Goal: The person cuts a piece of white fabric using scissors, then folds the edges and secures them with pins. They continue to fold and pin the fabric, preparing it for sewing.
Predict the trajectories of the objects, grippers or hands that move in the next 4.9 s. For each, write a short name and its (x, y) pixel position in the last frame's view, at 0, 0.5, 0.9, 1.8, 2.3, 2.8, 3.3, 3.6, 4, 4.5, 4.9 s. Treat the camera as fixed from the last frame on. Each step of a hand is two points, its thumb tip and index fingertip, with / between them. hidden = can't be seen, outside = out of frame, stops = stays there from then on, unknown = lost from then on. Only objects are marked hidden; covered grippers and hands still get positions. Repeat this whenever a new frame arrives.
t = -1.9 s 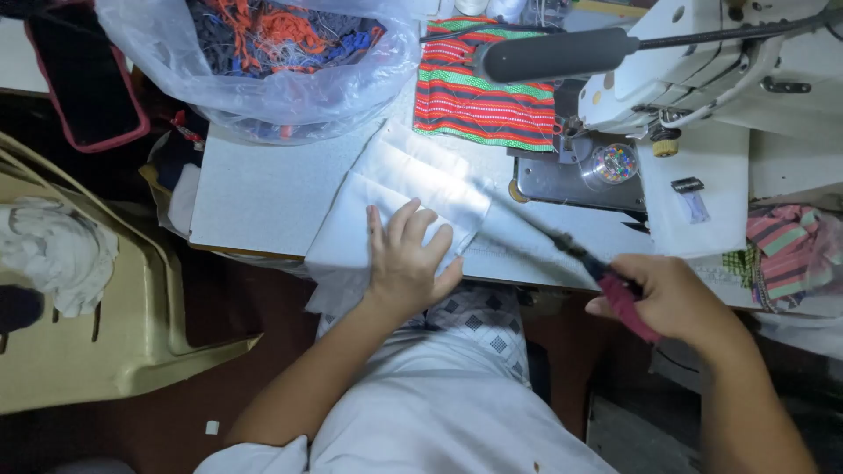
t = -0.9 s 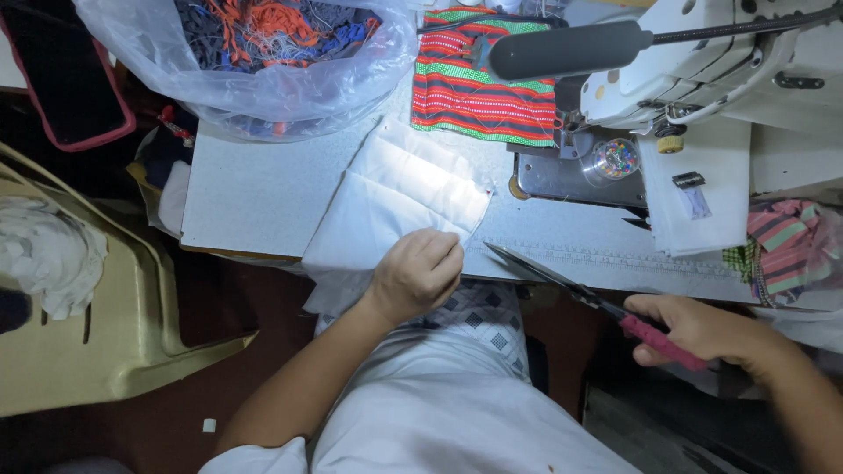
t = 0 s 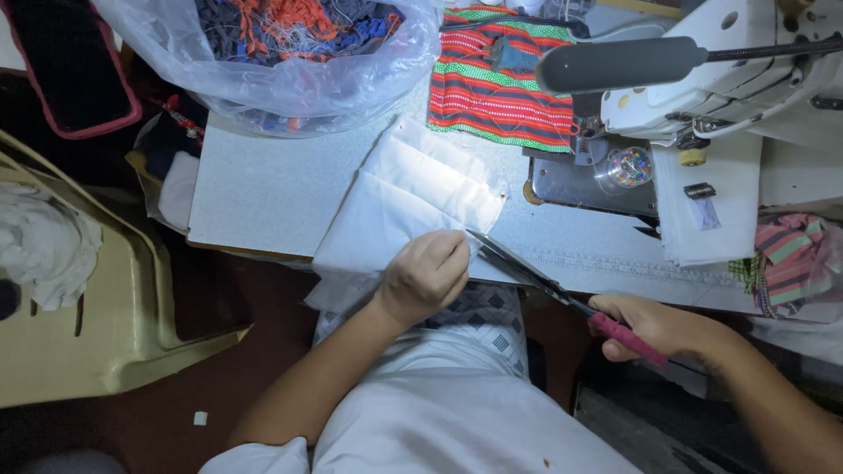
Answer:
large scissors with pink-wrapped handle: (569, 300) (551, 279) (551, 280) (554, 278) (535, 268) (538, 268) (538, 268) (517, 256) (519, 261) (518, 259) (494, 242)
left hand: (458, 252)/(462, 250) (464, 252)/(463, 256) (466, 248)/(462, 260) (465, 250)/(465, 255) (461, 247)/(465, 256) (469, 258)/(472, 255) stops
right hand: (596, 353)/(612, 336) (580, 336)/(597, 318) (569, 335)/(601, 319) (570, 330)/(610, 316) (557, 324)/(586, 307) (558, 325)/(594, 310) (562, 320)/(595, 310) (540, 312)/(562, 296) (536, 317)/(575, 301) (537, 309)/(570, 302) (516, 292)/(540, 281)

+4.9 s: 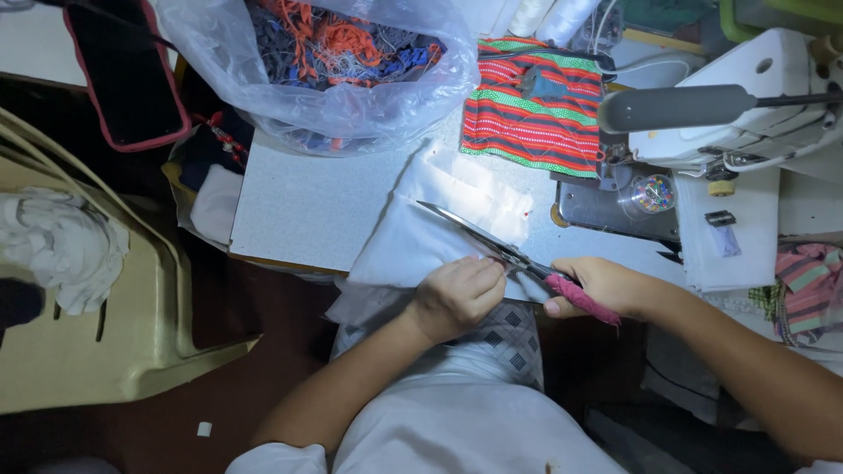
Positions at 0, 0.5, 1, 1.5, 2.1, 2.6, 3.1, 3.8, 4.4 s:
large scissors with pink-wrapped handle: (520, 261) (522, 260) (525, 261) (538, 272) (534, 268) (531, 264) (510, 248) (510, 244) (512, 251)
left hand: (503, 280)/(506, 277) (501, 278)/(504, 277) (497, 276)/(500, 280) (497, 277)/(503, 277) (496, 281)/(503, 278) (499, 283)/(503, 278) (499, 285)/(504, 280) (501, 285)/(508, 278) (404, 213)/(422, 163)
right hand: (543, 312)/(565, 301) (550, 309)/(564, 300) (548, 308)/(571, 304) (571, 316)/(577, 317) (558, 318)/(591, 307) (557, 315)/(589, 307) (533, 292)/(563, 282) (536, 293)/(571, 280) (527, 297)/(563, 292)

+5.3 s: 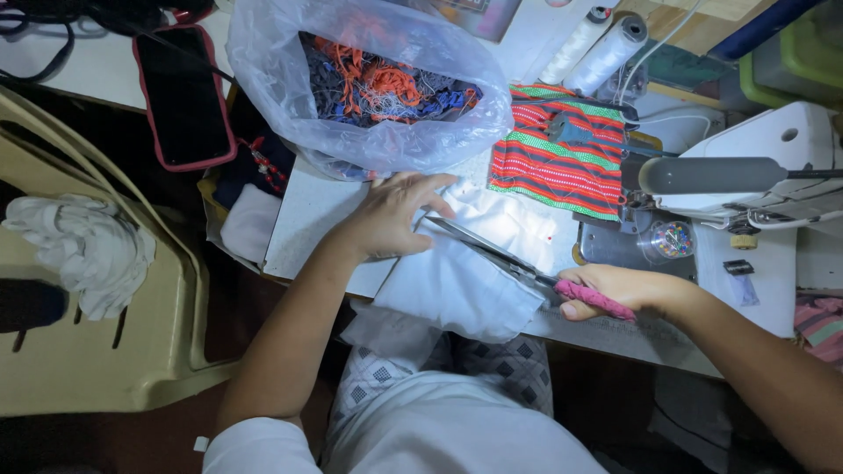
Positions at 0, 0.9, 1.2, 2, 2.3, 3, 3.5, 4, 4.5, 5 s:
large scissors with pink-wrapped handle: (529, 273) (522, 271) (520, 273) (506, 267) (504, 267) (530, 278) (676, 343) (729, 297) (716, 300) (716, 300)
large folded white fabric: (458, 274) (459, 277) (458, 279) (452, 282) (451, 280) (459, 288) (460, 297) (454, 293) (454, 291) (479, 308)
left hand: (426, 243)/(457, 179) (430, 242)/(454, 176) (430, 245)/(455, 172) (436, 252)/(458, 174) (436, 253)/(460, 174) (437, 255)/(463, 184) (437, 254)/(437, 215) (432, 249)/(427, 228) (427, 250)/(421, 243) (430, 285)/(429, 287)
right hand: (557, 307)/(581, 302) (541, 309)/(569, 303) (537, 315)/(570, 311) (515, 308)/(548, 300) (513, 308)/(545, 302) (556, 328)/(583, 325) (662, 397)/(691, 416) (720, 338)/(745, 345) (612, 327)/(636, 317) (516, 310)/(534, 309)

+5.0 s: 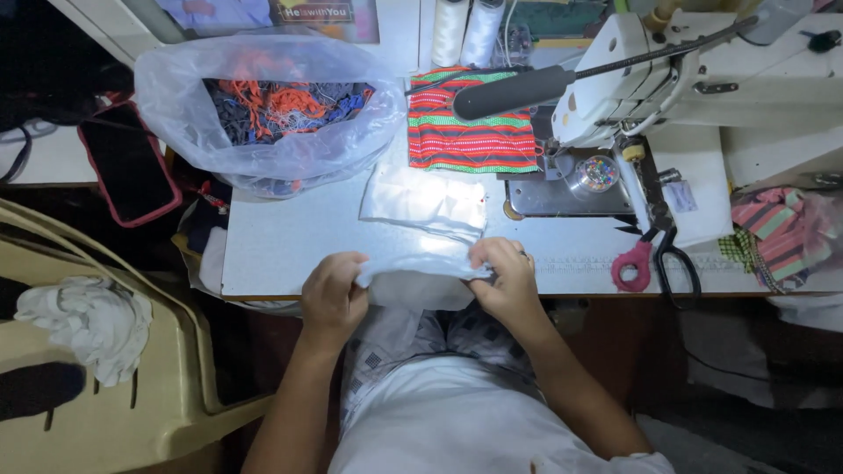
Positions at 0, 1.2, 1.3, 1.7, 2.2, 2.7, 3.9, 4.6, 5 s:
large folded white fabric: (419, 279) (423, 269) (423, 267) (424, 270) (431, 268) (434, 266) (438, 256) stops
narrow white fabric strip: (424, 201) (440, 200) (442, 199) (457, 150) (447, 128) (447, 128) (455, 109) (456, 93) (465, 95)
left hand: (366, 269)/(361, 270) (425, 201)/(432, 172) (424, 210)/(430, 175) (435, 159)/(443, 150) (467, 247)/(465, 220) (458, 225)/(457, 224) (432, 197)/(447, 192) (428, 195)/(441, 193) (432, 193)/(440, 188)
right hand: (459, 274)/(475, 269) (474, 246)/(472, 237) (470, 245)/(472, 237) (471, 243)/(473, 235) (476, 235)/(493, 219) (481, 236)/(500, 209) (500, 86)/(494, 66) (477, 102)/(481, 63) (456, 207)/(470, 184)

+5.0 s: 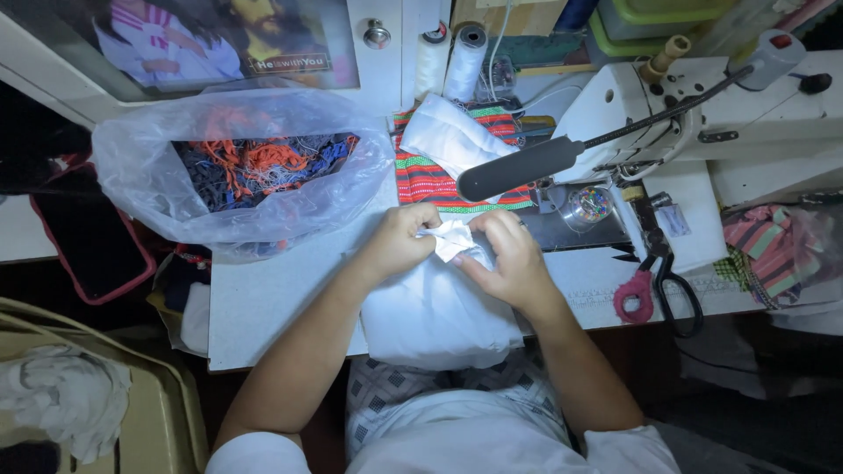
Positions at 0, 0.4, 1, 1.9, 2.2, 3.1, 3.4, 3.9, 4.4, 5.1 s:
left hand: (427, 239)/(435, 235) (441, 244)/(452, 227) (445, 242)/(460, 238) (447, 235)/(457, 223) (454, 241)/(454, 218) (462, 253)/(458, 227) (462, 258)/(459, 227) (465, 259)/(464, 228) (457, 250)/(458, 222) (453, 249)/(460, 225)
right hand: (455, 257)/(467, 231) (465, 235)/(463, 234) (465, 237)/(459, 224) (467, 238)/(473, 239) (463, 242)/(473, 233) (468, 236)/(466, 236) (464, 242)/(463, 239) (465, 244)/(468, 249) (455, 254)/(453, 242) (462, 240)/(457, 245)

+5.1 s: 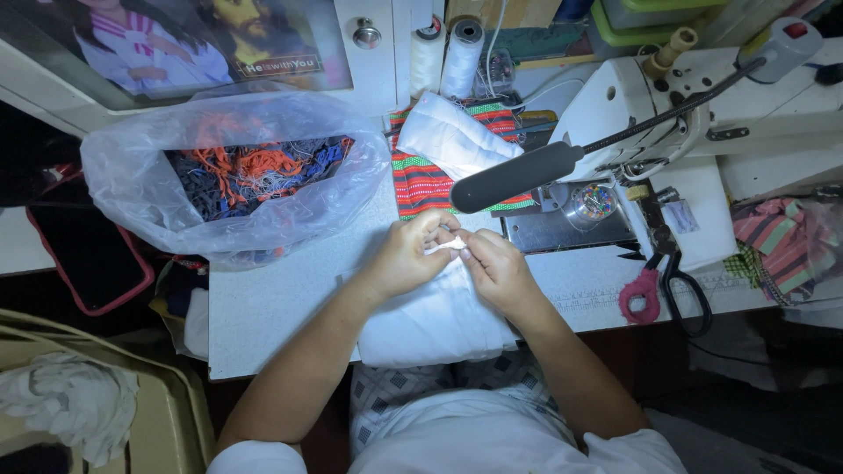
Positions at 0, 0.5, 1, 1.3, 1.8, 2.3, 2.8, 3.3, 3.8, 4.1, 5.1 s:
left hand: (452, 253)/(458, 229) (448, 253)/(459, 227) (457, 253)/(465, 219) (456, 257)/(459, 246) (452, 247)/(459, 243) (450, 246)/(458, 245) (450, 245)/(459, 243) (449, 244)/(458, 243) (449, 244)/(457, 244) (449, 244)/(458, 245) (438, 238)/(444, 235)
right hand: (460, 244)/(456, 249) (462, 249)/(466, 246) (461, 245)/(462, 242) (465, 245)/(467, 242) (500, 240)/(494, 229) (606, 197)/(620, 185) (608, 195)/(625, 188) (614, 195)/(629, 180) (615, 201)/(626, 190) (624, 197)/(625, 190) (478, 249)/(479, 240)

